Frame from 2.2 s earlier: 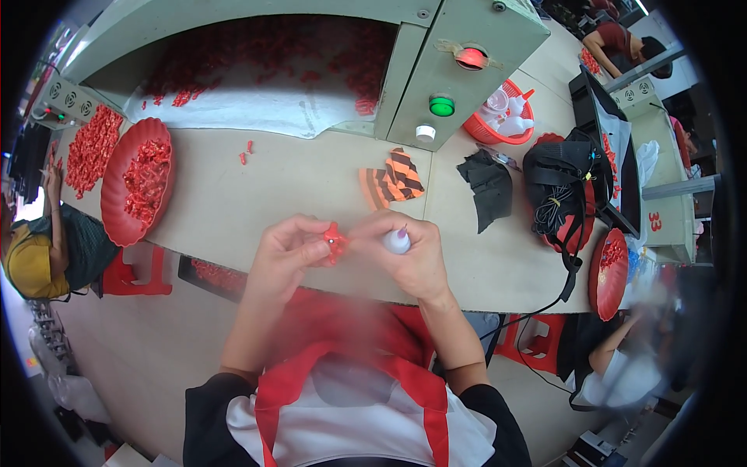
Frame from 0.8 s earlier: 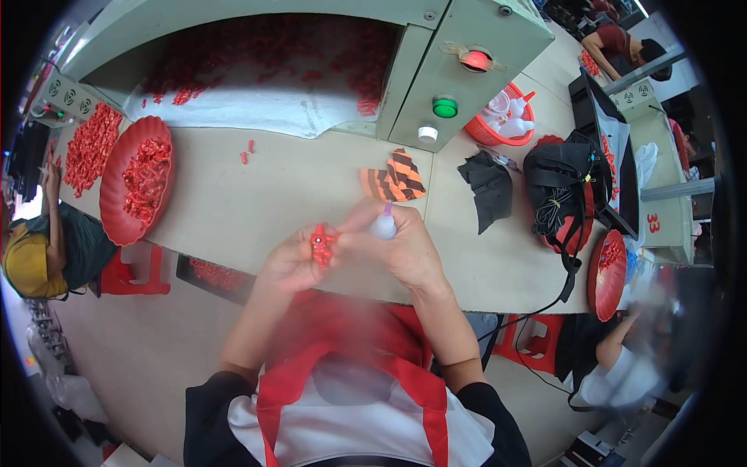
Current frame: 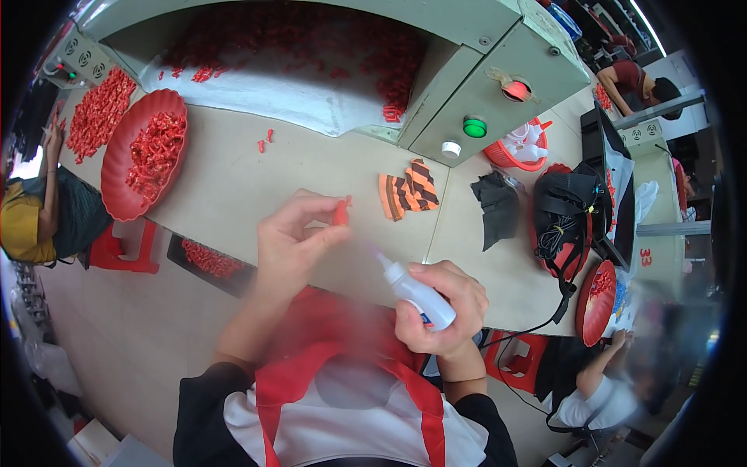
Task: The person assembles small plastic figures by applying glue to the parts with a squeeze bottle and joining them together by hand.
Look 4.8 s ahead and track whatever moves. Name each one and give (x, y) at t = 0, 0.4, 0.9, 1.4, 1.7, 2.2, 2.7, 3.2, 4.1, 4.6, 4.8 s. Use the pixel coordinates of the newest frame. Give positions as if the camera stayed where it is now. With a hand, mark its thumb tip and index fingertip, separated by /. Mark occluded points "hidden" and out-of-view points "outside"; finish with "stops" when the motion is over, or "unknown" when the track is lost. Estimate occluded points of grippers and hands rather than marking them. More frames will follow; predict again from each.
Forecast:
white glue squeeze bottle with purple tip: (420, 298) (406, 291) (410, 289) (412, 289) (414, 288) (403, 282) (294, 132) (362, 199) (420, 256) (418, 248) (419, 246)
red plastic figure: (341, 214) (344, 215) (345, 219) (345, 221) (344, 222) (336, 220) (261, 218) (284, 214) (356, 234) stops
small red plastic limb piece: (270, 135) (270, 135) (270, 135) (270, 135) (270, 135) (270, 135) (270, 135) (308, 199) (372, 238) hidden hidden
right hand: (403, 295)/(419, 264) (393, 287)/(401, 258) (390, 284)/(399, 256) (390, 284)/(400, 256) (390, 283)/(400, 256) (385, 278)/(393, 249) (285, 147)/(295, 142) (323, 204)/(321, 199) (388, 248)/(389, 240) (381, 244)/(381, 238) (382, 244)/(379, 238)

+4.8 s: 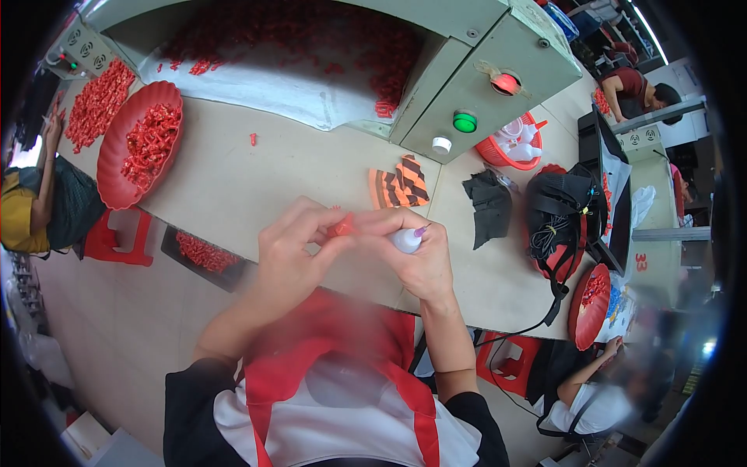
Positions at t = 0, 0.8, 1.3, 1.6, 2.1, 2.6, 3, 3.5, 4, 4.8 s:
white glue squeeze bottle with purple tip: (406, 241) (408, 237) (407, 235) (407, 237) (408, 242) (407, 243) (390, 261) (381, 264) (417, 216) (370, 262)
red plastic figure: (341, 226) (343, 226) (343, 225) (345, 224) (345, 223) (349, 222) (356, 233) (352, 239) (344, 227) (347, 237)
orange and brown striped cloth: (398, 184) (398, 184) (398, 184) (398, 184) (398, 184) (398, 184) (398, 184) (398, 184) (395, 184) (343, 240)
left hand: (349, 239)/(342, 212) (350, 238)/(345, 212) (350, 238)/(343, 212) (352, 237)/(345, 211) (352, 235)/(347, 211) (353, 235)/(350, 210) (341, 224)/(367, 224) (329, 221)/(367, 230) (314, 213)/(351, 216) (346, 247)/(360, 223)
right hand: (369, 237)/(366, 231) (368, 238)/(368, 232) (368, 237)/(368, 230) (370, 237)/(370, 232) (373, 241)/(372, 229) (372, 240)/(373, 228) (354, 266)/(369, 218) (359, 270)/(363, 227) (390, 207)/(404, 185) (364, 259)/(357, 236)

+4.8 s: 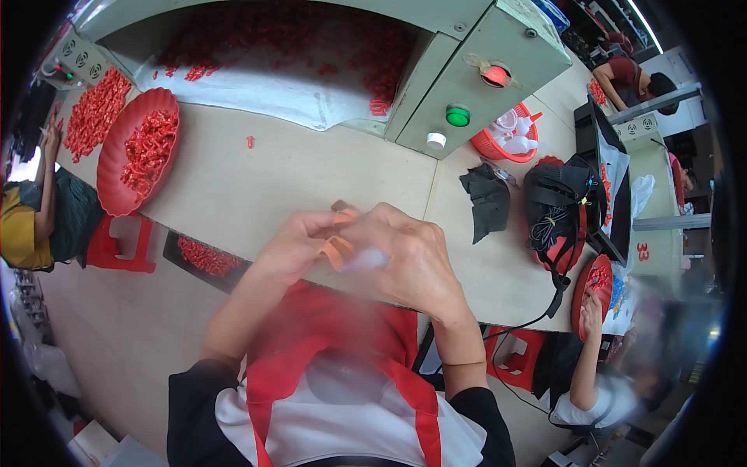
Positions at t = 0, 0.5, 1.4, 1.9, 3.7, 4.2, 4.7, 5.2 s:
white glue squeeze bottle with purple tip: (368, 259) (448, 218) (428, 218) (425, 218) (433, 219) (394, 213) (409, 208) (443, 255)
orange and brown striped cloth: (340, 238) (424, 189) stops
red plastic figure: hidden hidden hidden hidden hidden hidden (223, 63) (369, 221)
left hand: (343, 245)/(357, 221) (318, 235)/(355, 232) (298, 222)/(346, 219) (290, 219)/(338, 213) (161, 111)/(149, 102) (192, 59)/(187, 46) (219, 71)/(220, 58) (358, 218)/(369, 190)
right hand: (361, 256)/(354, 234) (427, 211)/(432, 191) (412, 210)/(419, 197) (409, 209)/(415, 199) (417, 211)/(422, 203) (388, 213)/(394, 200) (398, 211)/(412, 191) (422, 262)/(443, 233)

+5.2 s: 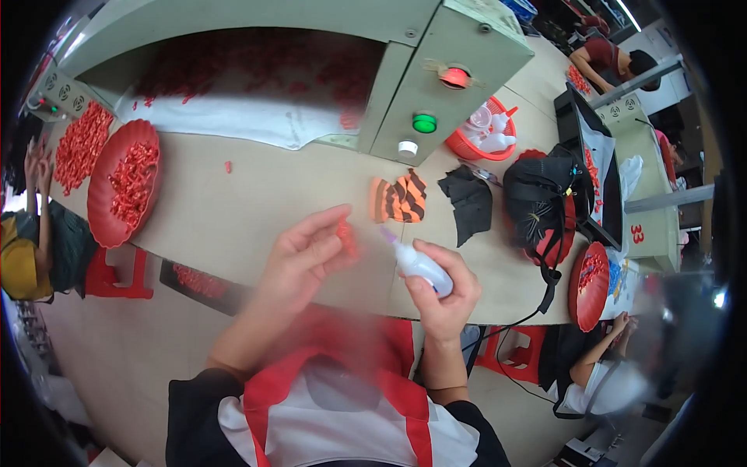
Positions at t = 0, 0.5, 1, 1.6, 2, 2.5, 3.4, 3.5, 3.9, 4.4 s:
white glue squeeze bottle with purple tip: (421, 267) (398, 283) (377, 262) (411, 327) (393, 318) (391, 316) (397, 314) (398, 313) (384, 291) (312, 86)
red plastic figure: (345, 239) (328, 244) (329, 245) (330, 246) (330, 246) (329, 246) (330, 248) (331, 248) (315, 236) (252, 230)
left hand: (334, 238)/(344, 208) (310, 258)/(322, 239) (333, 251)/(336, 228) (316, 240)/(331, 221) (315, 242)/(329, 223) (314, 242)/(329, 223) (315, 243)/(333, 226) (316, 243)/(334, 226) (299, 233)/(312, 213) (236, 229)/(249, 212)
right hand: (401, 276)/(420, 245) (377, 292)/(395, 264) (364, 265)/(379, 240) (382, 321)/(402, 295) (379, 309)/(385, 284) (378, 306)/(383, 284) (382, 304)/(388, 285) (382, 303)/(387, 284) (371, 282)/(375, 261) (307, 96)/(304, 76)

